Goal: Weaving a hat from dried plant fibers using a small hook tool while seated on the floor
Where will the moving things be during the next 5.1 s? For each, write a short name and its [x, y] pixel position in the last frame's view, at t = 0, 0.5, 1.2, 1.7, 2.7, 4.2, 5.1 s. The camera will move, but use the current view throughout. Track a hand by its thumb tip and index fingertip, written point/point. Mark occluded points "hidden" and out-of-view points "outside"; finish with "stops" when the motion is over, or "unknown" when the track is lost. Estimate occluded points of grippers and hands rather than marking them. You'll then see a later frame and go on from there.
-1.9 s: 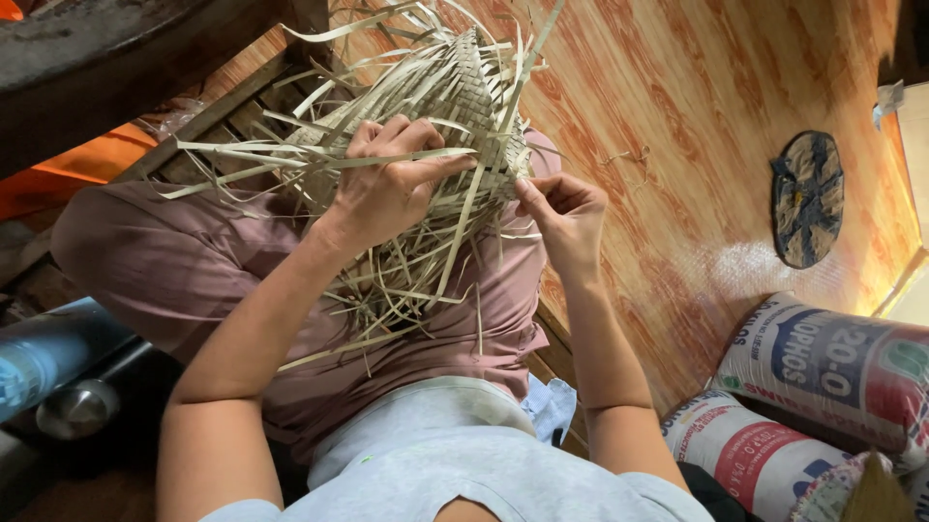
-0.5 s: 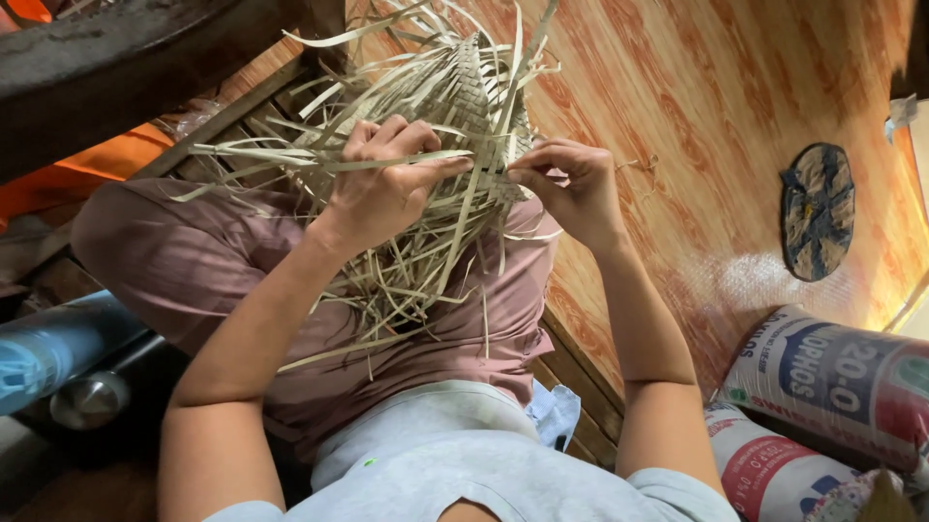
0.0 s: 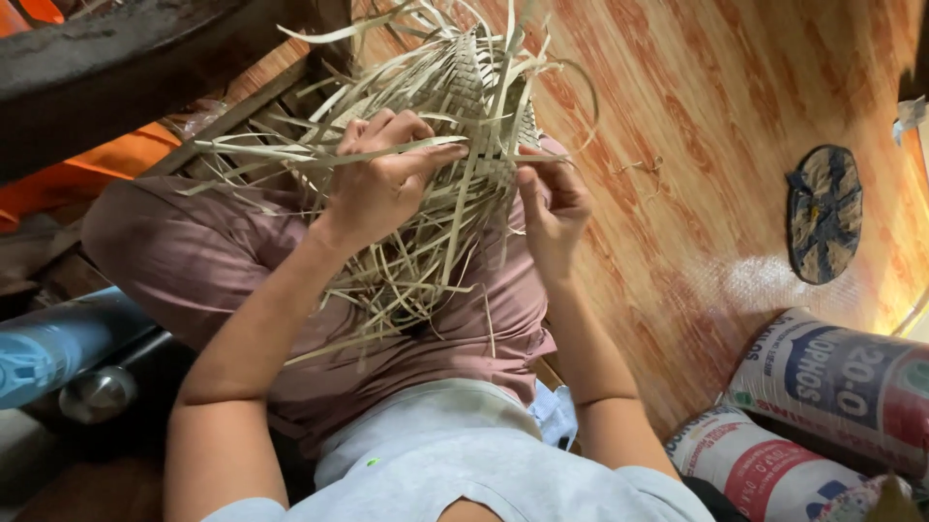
partly woven straw hat: [443, 128] [405, 86] [380, 103] [379, 101] [381, 112] [415, 117] [432, 159]
small dark hook tool: hidden hidden hidden hidden hidden [300, 150] [506, 163]
left hand: [441, 154]/[463, 157] [390, 141]/[397, 109] [368, 138]/[373, 103] [354, 164]/[371, 109] [336, 178]/[360, 131] [312, 163]/[305, 159] [474, 211]/[490, 204]
right hand: [517, 171]/[518, 160] [481, 58]/[464, 52] [430, 59]/[439, 66] [421, 75]/[429, 81] [423, 88]/[426, 89] [461, 130]/[479, 106] [500, 228]/[500, 217]

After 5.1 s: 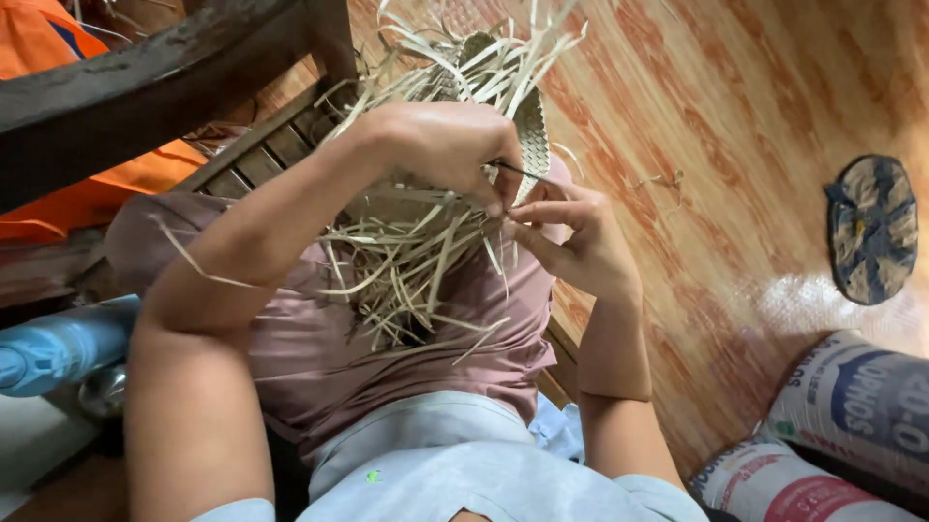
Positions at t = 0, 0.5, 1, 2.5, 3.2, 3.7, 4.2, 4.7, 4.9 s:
partly woven straw hat: [443, 167] [460, 143] [456, 130] [461, 135] [454, 126] [448, 126] [445, 127] [435, 128] [431, 131]
small dark hook tool: [514, 170] [561, 191] [530, 169] [361, 123] [377, 139] [360, 131] [343, 125] [325, 127] [320, 127]
left hand: [484, 215]/[500, 209] [553, 165]/[551, 167] [507, 130]/[520, 126] [389, 146]/[388, 145] [395, 161]/[395, 159] [387, 153]/[386, 152] [364, 139]/[367, 138] [350, 133]/[350, 125] [346, 128]/[351, 122]
right hand: [509, 232]/[507, 220] [550, 204]/[557, 195] [588, 154]/[591, 154] [499, 158]/[513, 154] [519, 138]/[527, 126] [511, 143]/[521, 127] [509, 145]/[514, 131] [499, 158]/[504, 141] [494, 160]/[499, 144]

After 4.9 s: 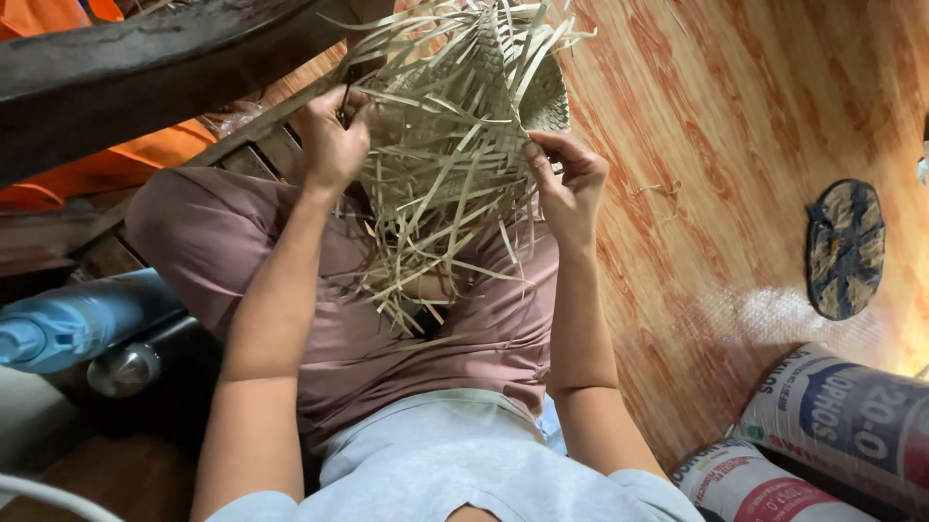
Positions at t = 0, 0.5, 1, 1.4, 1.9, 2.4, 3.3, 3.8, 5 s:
partly woven straw hat: [459, 119] [456, 125] [459, 138] [476, 150] [477, 153] [481, 150] [476, 155] [466, 158] [464, 155]
small dark hook tool: [344, 106] [340, 124] [415, 183] [488, 240] hidden hidden hidden hidden hidden
left hand: [370, 109]/[376, 104] [369, 115]/[372, 119] [478, 200]/[470, 161] [509, 230]/[509, 233] [494, 201]/[489, 157] [476, 192]/[489, 194] [465, 194]/[480, 196] [470, 194]/[482, 199] [477, 181]/[493, 190]
right hand: [522, 152]/[529, 136] [508, 141]/[508, 146] [506, 205]/[506, 191] [531, 214]/[549, 208] [527, 208]/[540, 205] [526, 207]/[533, 207] [526, 210]/[545, 215] [523, 204]/[553, 208] [537, 204]/[566, 195]

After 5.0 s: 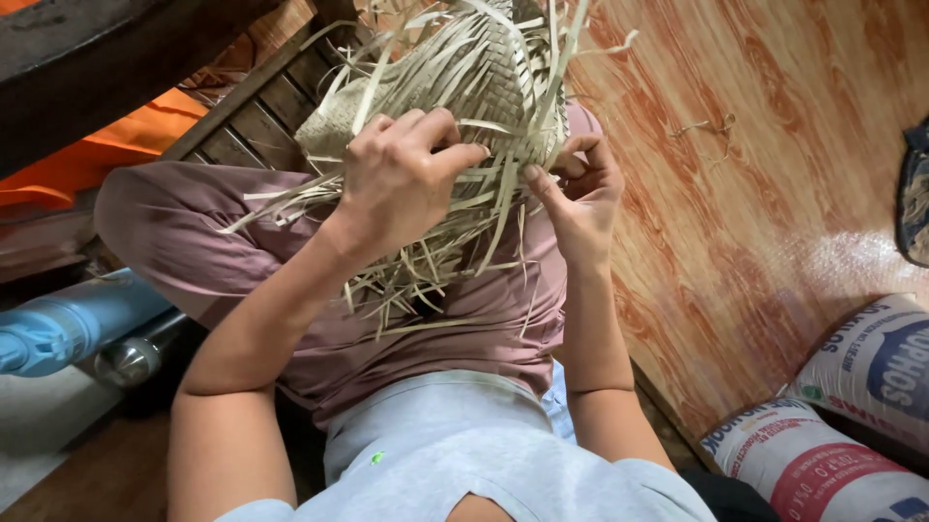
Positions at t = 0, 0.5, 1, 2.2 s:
left hand: [456, 148]/[474, 155] [462, 158]/[471, 168] [452, 165]/[471, 176] [476, 164]/[480, 164]
right hand: [526, 168]/[559, 154] [525, 177]/[570, 157] [536, 166]/[577, 142] [525, 174]/[577, 149]

